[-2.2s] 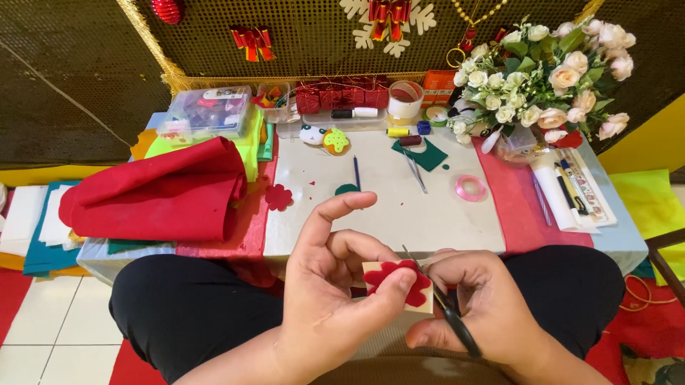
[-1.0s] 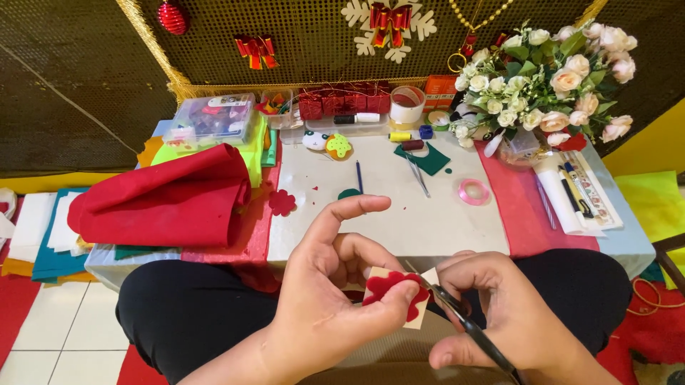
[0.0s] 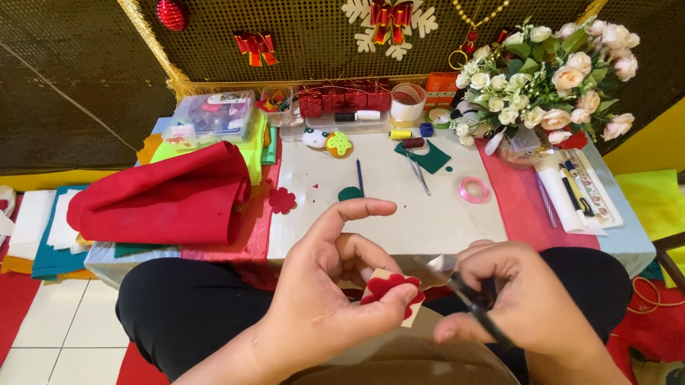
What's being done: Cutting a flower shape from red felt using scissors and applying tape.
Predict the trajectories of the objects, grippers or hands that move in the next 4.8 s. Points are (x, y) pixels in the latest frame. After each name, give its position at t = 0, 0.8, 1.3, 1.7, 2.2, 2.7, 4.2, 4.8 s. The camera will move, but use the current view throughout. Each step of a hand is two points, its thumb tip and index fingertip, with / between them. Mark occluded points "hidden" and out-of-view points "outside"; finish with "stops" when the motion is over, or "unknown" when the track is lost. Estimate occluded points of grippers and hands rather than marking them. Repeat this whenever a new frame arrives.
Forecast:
black-handled scissors: (467, 294) (435, 297) (437, 305) (432, 310) (444, 270) (426, 241) (390, 197) (442, 110)
red felt flower with tape backing: (392, 294) (373, 318) (364, 326) (372, 328) (356, 262) (359, 204) hidden (324, 202)
left hand: (413, 292)/(395, 211) (390, 325)/(418, 256) (370, 345)/(407, 293) (377, 343)/(392, 299) (358, 254)/(359, 196) (379, 249)/(344, 204) (339, 234)/(350, 220) (328, 213)/(322, 194)
right hand: (433, 334)/(499, 301) (450, 333)/(450, 318) (450, 334)/(453, 327) (445, 338)/(445, 330) (418, 303)/(463, 271) (440, 253)/(462, 243) (363, 215)/(378, 193) (425, 108)/(449, 107)

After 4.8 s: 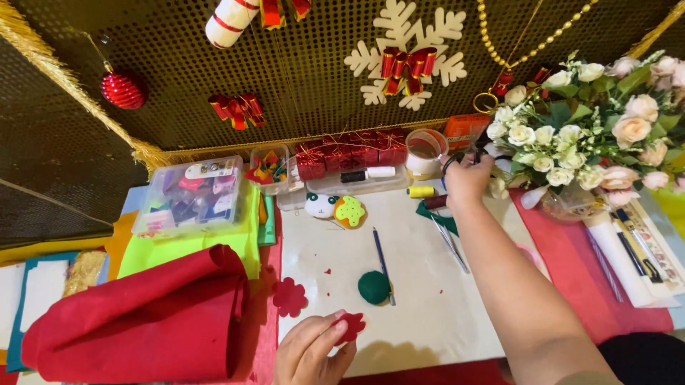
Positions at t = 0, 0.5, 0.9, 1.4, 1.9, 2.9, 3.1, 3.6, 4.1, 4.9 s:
black-handled scissors: (466, 156) (469, 148) (430, 278) outside outside outside outside outside outside outside
red felt flower with tape backing: (348, 326) (340, 314) (341, 316) outside outside outside outside outside outside outside
left hand: (353, 336)/(346, 322) (356, 340)/(331, 306) (336, 322)/(334, 321) outside/(380, 367) outside outside outside outside outside outside
right hand: (445, 156)/(473, 151) (440, 155)/(472, 154) (409, 266)/(407, 266) outside/(453, 376) outside outside outside outside outside outside

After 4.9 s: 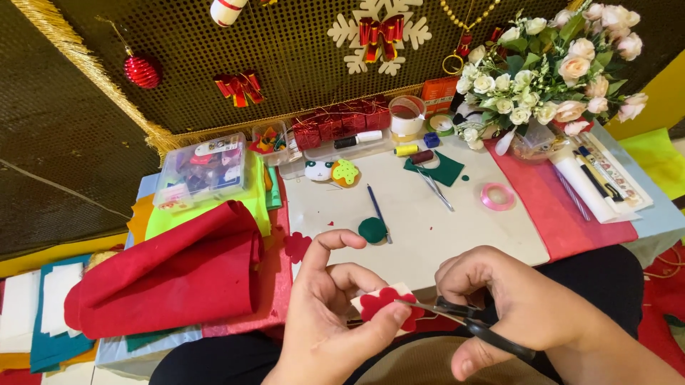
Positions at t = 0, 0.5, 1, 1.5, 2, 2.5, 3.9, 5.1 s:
black-handled scissors: (467, 320) (464, 327) (458, 324) (449, 320) (440, 321) (431, 318) (464, 317) (462, 270)
red felt flower with tape backing: (389, 307) (388, 315) (387, 315) (387, 312) (386, 310) (389, 307) (371, 354) (378, 303)
left hand: (406, 305)/(365, 245) (405, 311)/(363, 254) (407, 311)/(363, 257) (404, 303)/(360, 258) (396, 299)/(357, 260) (397, 299)/(354, 262) (377, 346)/(362, 271) (393, 294)/(365, 245)
right hand: (453, 371)/(486, 313) (469, 379)/(450, 318) (455, 381)/(476, 312) (438, 374)/(470, 315) (429, 371)/(460, 321) (412, 370)/(452, 325) (506, 341)/(403, 343) (420, 266)/(440, 268)

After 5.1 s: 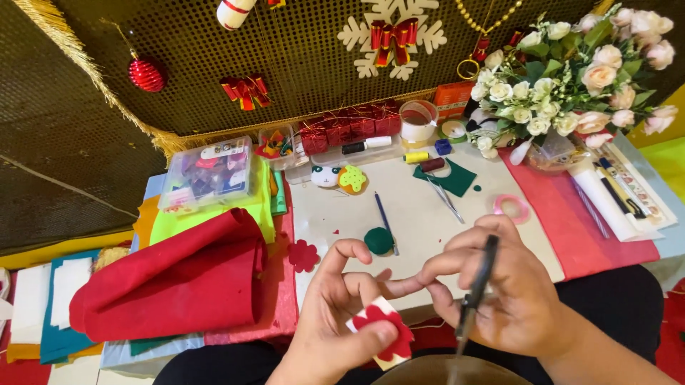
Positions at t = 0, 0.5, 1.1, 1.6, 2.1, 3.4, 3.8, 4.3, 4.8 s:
black-handled scissors: (473, 297) (387, 175) (257, 135) (256, 130) (280, 119) (371, 291) (368, 294) (375, 294) (375, 294)
red felt flower with tape backing: (382, 332) (236, 295) (203, 298) (211, 301) (253, 242) (320, 293) stops
left hand: (399, 323)/(370, 268) (233, 283)/(204, 251) (162, 272)/(161, 275) (171, 276)/(171, 282) (253, 242)/(213, 224) (333, 280)/(324, 286) (333, 277)/(326, 286) stops
right hand: (429, 289)/(449, 294) (360, 187)/(377, 154) (267, 148)/(262, 123) (268, 145)/(259, 117) (265, 136)/(284, 109) (348, 325)/(381, 304) (341, 325)/(372, 309) (349, 330)/(399, 296) (353, 328)/(395, 297)

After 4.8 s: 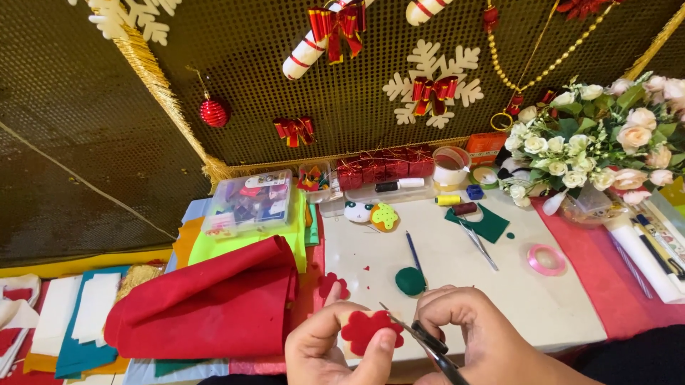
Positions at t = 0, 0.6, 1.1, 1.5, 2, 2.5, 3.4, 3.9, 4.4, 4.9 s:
black-handled scissors: (428, 343) (434, 346) (439, 349) (443, 343) (432, 350) (433, 348) (437, 355) stops
left hand: (389, 324)/(382, 327) (386, 332)/(369, 342) (385, 336)/(374, 342) (346, 333)/(364, 326) (384, 329)/(368, 333) (390, 330)/(373, 334) (386, 340)/(372, 341) (396, 337)/(379, 340) (400, 332)/(384, 337) (401, 338)/(386, 342)
right hand: (410, 377)/(445, 348) (412, 383)/(458, 345) outside/(458, 348) (418, 374)/(451, 364) outside/(427, 334) (420, 384)/(427, 341) outside/(448, 349) outside/(433, 339) stops

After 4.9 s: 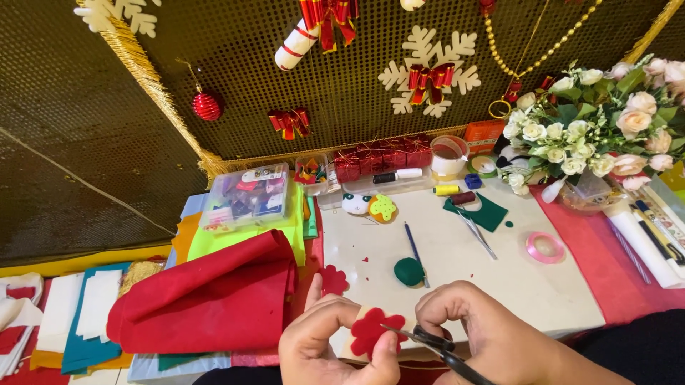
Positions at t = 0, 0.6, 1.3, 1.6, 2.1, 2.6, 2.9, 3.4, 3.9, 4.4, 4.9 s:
black-handled scissors: (432, 343) (431, 342) (429, 344) (429, 342) (429, 343) (432, 347) (440, 354) (443, 354) (453, 341) (441, 304) (437, 322)
red felt flower with tape backing: (377, 332) (378, 328) (387, 339) (387, 339) (390, 339) (383, 346) (385, 353) (388, 357) (378, 330) (383, 358) (395, 342)
left hand: (397, 328)/(382, 333) (397, 322)/(383, 329) (390, 324)/(380, 328) (391, 321)/(378, 328) (392, 322)/(381, 330) (385, 333)/(375, 337) (390, 342)/(376, 341) (395, 343)/(382, 343) (378, 318)/(376, 320) (403, 344)/(397, 350) (393, 327)/(409, 332)
right hand: (428, 383)/(432, 331) (412, 380)/(447, 343) outside/(441, 345) (416, 382)/(449, 346) (412, 381)/(449, 349) outside/(459, 352) outside/(467, 354) outside/(468, 353) (432, 384)/(482, 344) (418, 312)/(470, 305) (452, 301)/(480, 318)

